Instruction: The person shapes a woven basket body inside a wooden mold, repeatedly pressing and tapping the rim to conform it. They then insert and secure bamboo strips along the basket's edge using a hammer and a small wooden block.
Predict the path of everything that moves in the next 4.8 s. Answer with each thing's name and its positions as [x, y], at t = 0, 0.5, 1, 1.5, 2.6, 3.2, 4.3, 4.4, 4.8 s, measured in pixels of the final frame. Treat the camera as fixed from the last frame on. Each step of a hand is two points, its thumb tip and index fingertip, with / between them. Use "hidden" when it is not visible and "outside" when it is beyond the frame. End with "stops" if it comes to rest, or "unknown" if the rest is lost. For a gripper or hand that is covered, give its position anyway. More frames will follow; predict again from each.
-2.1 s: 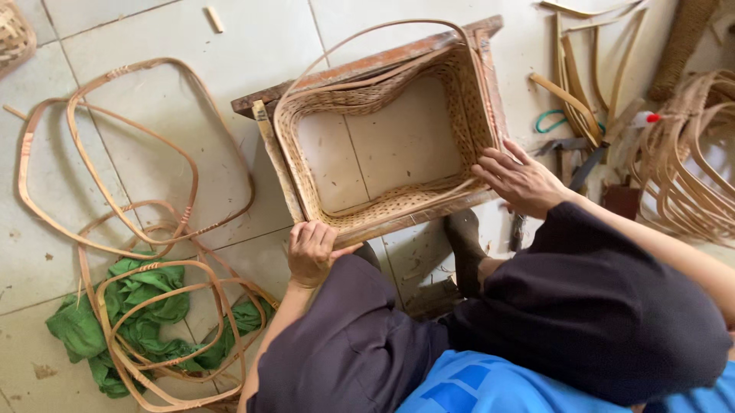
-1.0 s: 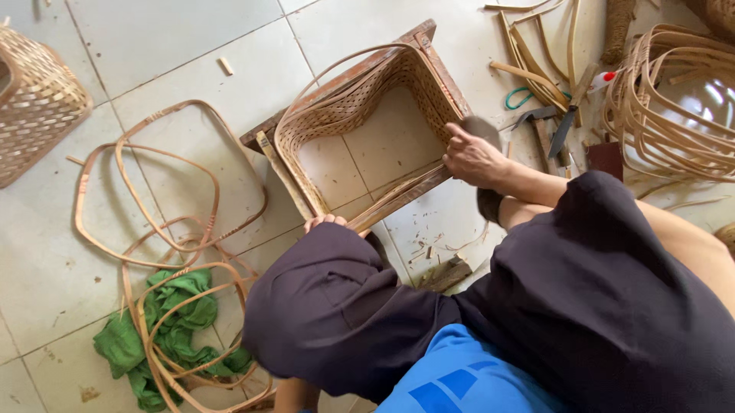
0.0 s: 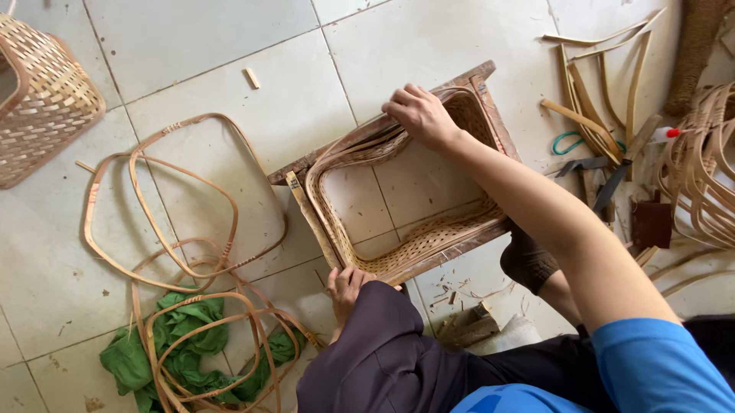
bamboo rim hoop: [402, 181] [407, 183] [410, 185] [412, 181] [417, 172] [407, 189] [394, 194] stops
left hand: [375, 280]/[372, 276] [309, 193]/[297, 196] [312, 193]/[290, 197] [347, 182]/[338, 172] [426, 138]/[424, 124] [405, 142]/[413, 133] [403, 161]/[403, 156] [404, 166]/[403, 160] [397, 156]/[400, 159]
right hand: [392, 113]/[385, 108] [409, 138]/[403, 134] [423, 157]/[415, 151] [423, 149]/[412, 145] [328, 206]/[320, 188] [377, 236]/[367, 225] [485, 136]/[485, 135] [482, 138]/[484, 136] [493, 145]/[497, 138]

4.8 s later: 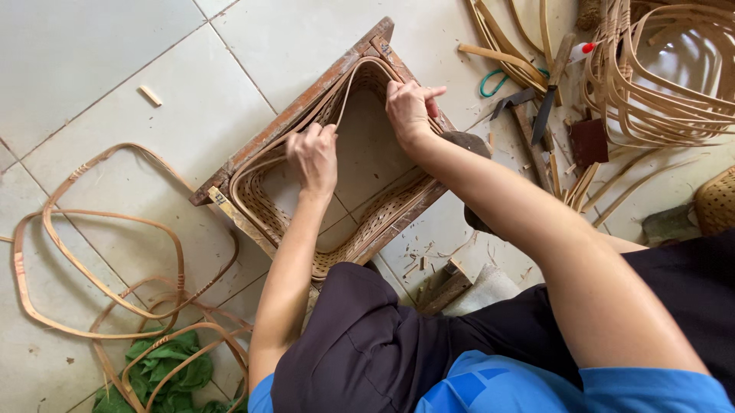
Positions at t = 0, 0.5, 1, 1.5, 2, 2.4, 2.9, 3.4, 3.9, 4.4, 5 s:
bamboo rim hoop: [333, 169] [339, 169] [340, 160] [348, 153] [347, 151] [348, 150] [348, 151] [352, 148] [351, 150] [348, 157] [351, 127]
left hand: [327, 128]/[330, 131] [329, 135]/[319, 134] [337, 122]/[312, 92] [351, 106]/[304, 82] [351, 104]/[306, 85] [351, 103]/[308, 85] [347, 91]/[308, 80] [352, 85]/[316, 80] [349, 91]/[314, 77] [395, 197]/[391, 184] [363, 193]/[373, 165]
right hand: [416, 94]/[417, 85] [491, 165]/[499, 139] [452, 168]/[442, 159] [443, 194]/[430, 176] [374, 235]/[370, 224] [369, 232]/[371, 220] [367, 234]/[366, 223] [366, 224]/[364, 218] [376, 215]/[363, 206] [456, 145]/[455, 146] [369, 163]/[335, 148]

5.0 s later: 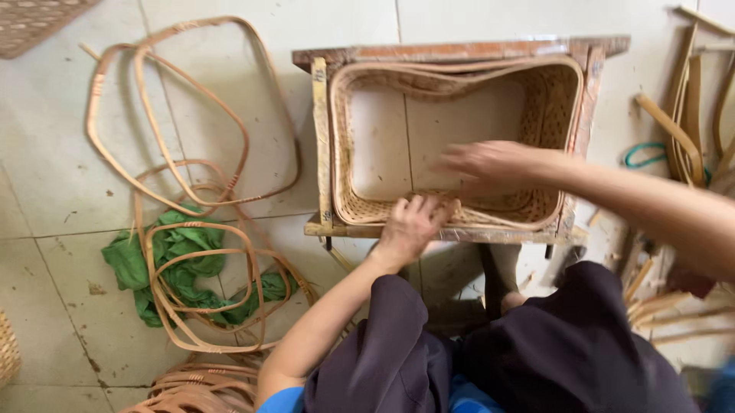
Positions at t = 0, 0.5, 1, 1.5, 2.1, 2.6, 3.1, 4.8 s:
rectangular wooden mold frame: [454, 143] [454, 143] [454, 143] [454, 143] [445, 147] [440, 151] [438, 137] [431, 181]
woven basket body: [454, 146] [454, 146] [454, 146] [454, 146] [445, 150] [440, 154] [438, 137] [431, 181]
bamboo rim hoop: [454, 146] [456, 142] [455, 141] [453, 141] [436, 150] [432, 148] [422, 128] [431, 181]
wide tan bamboo strip: [678, 132] [678, 132] [678, 132] [678, 132] [678, 132] [678, 132] [678, 132] outside
left hand: [426, 216]/[453, 198] [438, 214]/[453, 199] [447, 215]/[455, 199] [339, 212]/[333, 215] [449, 254]/[445, 211] [453, 247]/[437, 209] [398, 237]/[418, 199] unknown
right hand: [451, 200]/[426, 163] [328, 150]/[351, 153] [326, 146]/[350, 149] [422, 216]/[414, 210] [577, 192]/[575, 175] [554, 253]/[557, 229] [587, 217]/[585, 204] outside

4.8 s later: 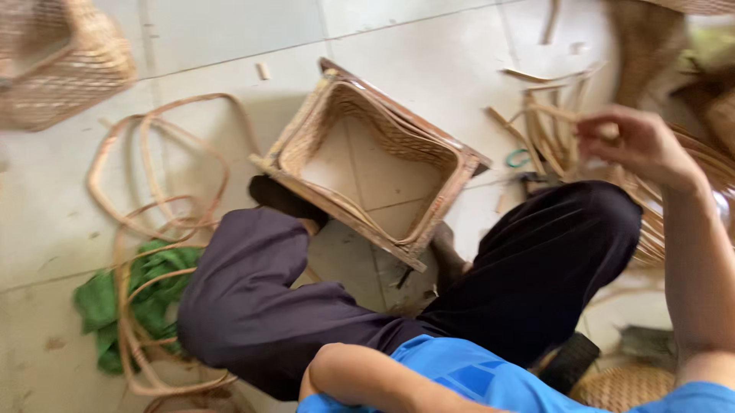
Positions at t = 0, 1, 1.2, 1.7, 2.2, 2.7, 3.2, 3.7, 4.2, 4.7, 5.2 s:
wide tan bamboo strip: [568, 117] [389, 108] [379, 115] [368, 144] [369, 144] [367, 157] [363, 157] [375, 114] stops
thin pale bamboo strip: hidden hidden hidden hidden hidden hidden [572, 107] [449, 129] [368, 138] [366, 143] [371, 153]
left hand: outside [440, 156]/[437, 146] [434, 156]/[431, 149] [411, 157]/[412, 154] [416, 154]/[416, 153] [416, 184]/[412, 199] [414, 232]/[408, 224] [434, 176]/[430, 150] [408, 192]/[407, 187] [413, 193]/[413, 192] [407, 180]/[405, 180]
right hand: [587, 146]/[580, 123] [350, 67]/[357, 69] [346, 86]/[355, 81] [337, 117]/[336, 109] [335, 116]/[336, 111] [534, 79]/[535, 84] [559, 143]/[558, 140] [439, 114]/[436, 116] [325, 104]/[335, 109] [321, 121]/[332, 115] [334, 139]/[331, 133]

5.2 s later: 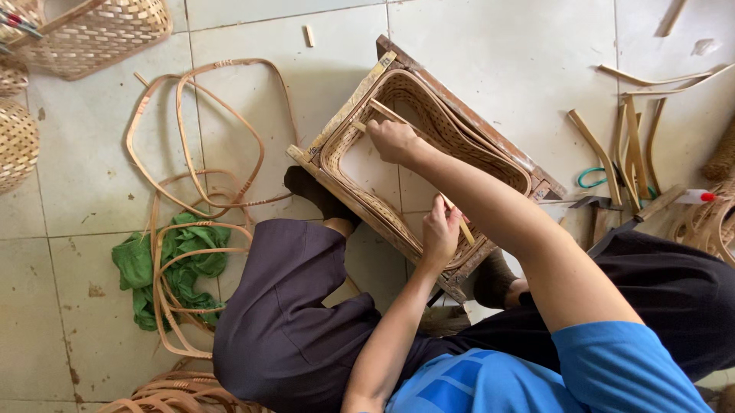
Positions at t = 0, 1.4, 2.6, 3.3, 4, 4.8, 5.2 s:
rectangular wooden mold frame: [419, 170] [428, 128] [403, 152] [426, 138] [439, 133] [435, 130] [427, 134]
woven basket body: [419, 170] [429, 125] [403, 152] [426, 138] [439, 133] [435, 130] [427, 134]
bamboo rim hoop: [419, 170] [430, 122] [404, 152] [426, 136] [439, 133] [435, 130] [427, 134]
thin pale bamboo strip: [423, 178] [429, 128] stops
claw hammer with wooden handle: [595, 224] [595, 224] [588, 244] [591, 227] [404, 190] [398, 114] [427, 101]
left hand: [457, 204]/[455, 203] outside [419, 235]/[415, 204] [452, 220]/[442, 187] [452, 215]/[441, 188] [456, 215]/[443, 186] [453, 223]/[442, 191]
right hand: [379, 141]/[376, 133] [442, 215]/[437, 178] [575, 249]/[602, 241] [599, 212]/[581, 194] [397, 199]/[364, 175] [371, 115]/[353, 90] [406, 110]/[398, 79]

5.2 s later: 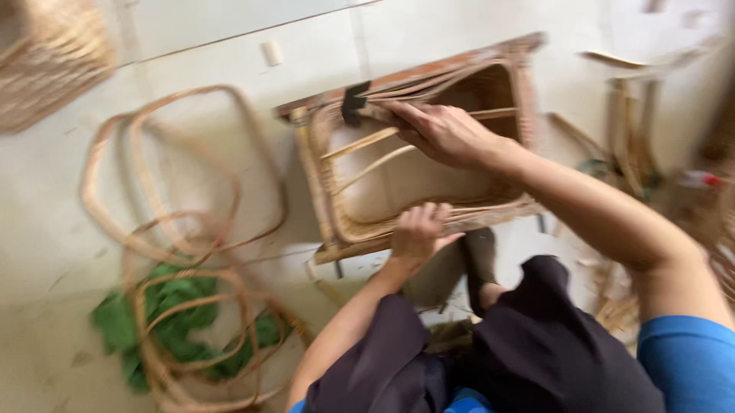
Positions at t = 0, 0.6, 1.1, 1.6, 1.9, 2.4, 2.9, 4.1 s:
rectangular wooden mold frame: [419, 147] [407, 160] [405, 164] [405, 166] [407, 162] [409, 161] [402, 168] [398, 168]
woven basket body: [419, 147] [407, 160] [405, 164] [405, 166] [407, 162] [409, 161] [402, 168] [398, 168]
bamboo rim hoop: [419, 147] [408, 158] [406, 162] [405, 164] [408, 160] [410, 159] [401, 167] [397, 166]
claw hammer with wooden handle: [425, 126] [649, 201] [567, 111] [558, 226] stops
dark-bladed knife with wooden handle: [649, 216] [649, 216] [649, 216] [649, 216] [649, 216] [649, 216] [649, 216] [658, 234]
left hand: [459, 238]/[443, 206] [455, 240]/[434, 215] [450, 244]/[435, 214] [449, 246]/[438, 221] [457, 247]/[444, 218] [447, 233]/[443, 217] [437, 238]/[436, 220] [429, 241]/[429, 225]
right hand: [399, 133]/[386, 100] [560, 193]/[518, 176] [532, 113]/[545, 81] [542, 218]/[557, 198] [553, 169]/[570, 149] [559, 137]/[560, 132] [580, 215]/[586, 211] [616, 247]/[611, 242]

